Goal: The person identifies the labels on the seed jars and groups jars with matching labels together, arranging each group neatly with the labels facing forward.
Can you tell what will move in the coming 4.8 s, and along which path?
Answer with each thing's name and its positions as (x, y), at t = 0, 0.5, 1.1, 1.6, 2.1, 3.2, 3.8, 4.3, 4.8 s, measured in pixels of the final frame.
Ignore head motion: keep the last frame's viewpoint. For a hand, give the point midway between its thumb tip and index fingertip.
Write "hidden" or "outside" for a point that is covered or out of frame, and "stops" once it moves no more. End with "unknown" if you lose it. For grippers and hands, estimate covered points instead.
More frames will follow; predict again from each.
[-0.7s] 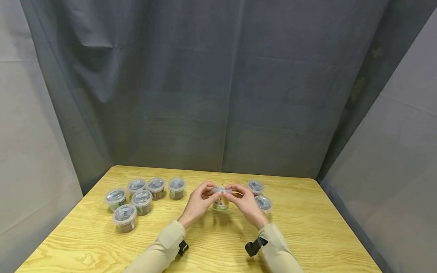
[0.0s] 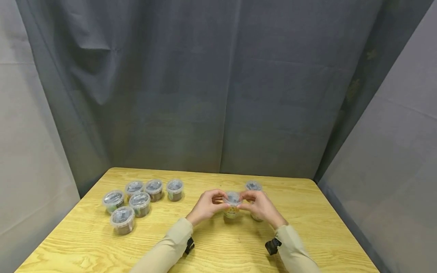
left hand: (235, 200) (240, 204) (239, 205) (239, 205) (239, 205) (212, 193) (186, 187) (183, 191) (185, 193)
right hand: (243, 202) (248, 207) (247, 207) (246, 207) (245, 206) (221, 196) (203, 194) (192, 192) (194, 193)

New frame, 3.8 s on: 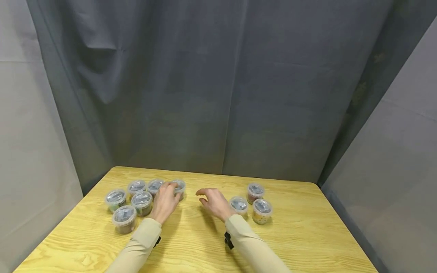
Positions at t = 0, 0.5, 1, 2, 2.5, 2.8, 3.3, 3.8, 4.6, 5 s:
seed jar with green label: (178, 189) (177, 190) (179, 192) (197, 191) (201, 184) (206, 181) (210, 182) (212, 183) (214, 186) (216, 187)
left hand: (188, 188) (185, 191) (187, 194) (201, 192) (206, 181) (209, 179) (216, 183) (216, 185) (218, 188) (219, 189)
right hand: (205, 195) (194, 193) (196, 194) (207, 191) (215, 183) (221, 180) (224, 181) (227, 182) (229, 185) (231, 187)

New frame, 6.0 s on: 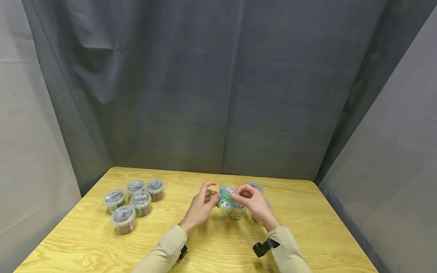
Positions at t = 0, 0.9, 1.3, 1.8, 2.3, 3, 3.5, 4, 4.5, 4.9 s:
seed jar with green label: (227, 198) (253, 216) (262, 225) (268, 232) stops
left hand: (226, 187) (254, 209) (264, 223) (269, 231) (270, 231) (268, 222) (245, 207) (222, 203) (201, 205) (185, 203)
right hand: (240, 193) (267, 211) (278, 224) (282, 229) (282, 227) (281, 211) (265, 201) (241, 205) (219, 211) (206, 213)

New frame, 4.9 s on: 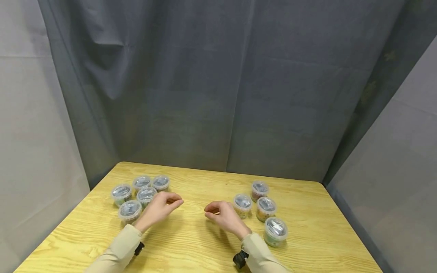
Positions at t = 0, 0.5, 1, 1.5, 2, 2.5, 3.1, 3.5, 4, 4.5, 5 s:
seed jar with purple label: (130, 212) (130, 212) (130, 212) (131, 213) (131, 213) (137, 214) (159, 208) (175, 200) (185, 195) (196, 187) (202, 184)
left hand: (191, 200) (171, 200) (149, 200) (141, 212) (140, 214) (145, 212) (169, 203) (186, 194) (196, 187) (201, 184) (206, 185)
right hand: (212, 210) (195, 214) (179, 216) (160, 215) (152, 214) (155, 208) (172, 202) (188, 196) (200, 192) (212, 185) (218, 183)

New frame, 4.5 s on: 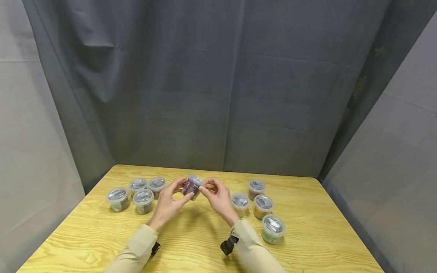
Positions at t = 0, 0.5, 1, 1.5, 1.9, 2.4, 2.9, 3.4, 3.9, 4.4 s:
seed jar with purple label: (193, 187) (198, 184) (201, 186) (206, 189) (208, 188) (211, 187) (213, 188) (216, 188) stops
left hand: (198, 184) (203, 185) (205, 186) (209, 189) (211, 189) (216, 189) (219, 189) (220, 188) (223, 188) (223, 189)
right hand: (208, 185) (214, 183) (216, 183) (221, 187) (223, 187) (226, 185) (227, 184) (230, 184) stops

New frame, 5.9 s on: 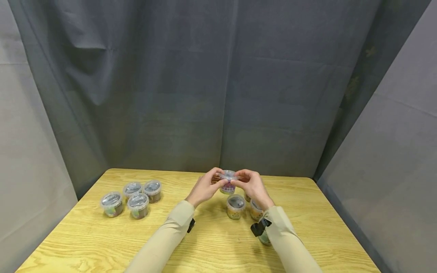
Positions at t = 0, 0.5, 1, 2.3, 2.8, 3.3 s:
left hand: (232, 177) (235, 179) (235, 187) (228, 186) (211, 183) (195, 189)
right hand: (238, 178) (241, 178) (247, 185) (243, 182) (228, 184) (210, 194)

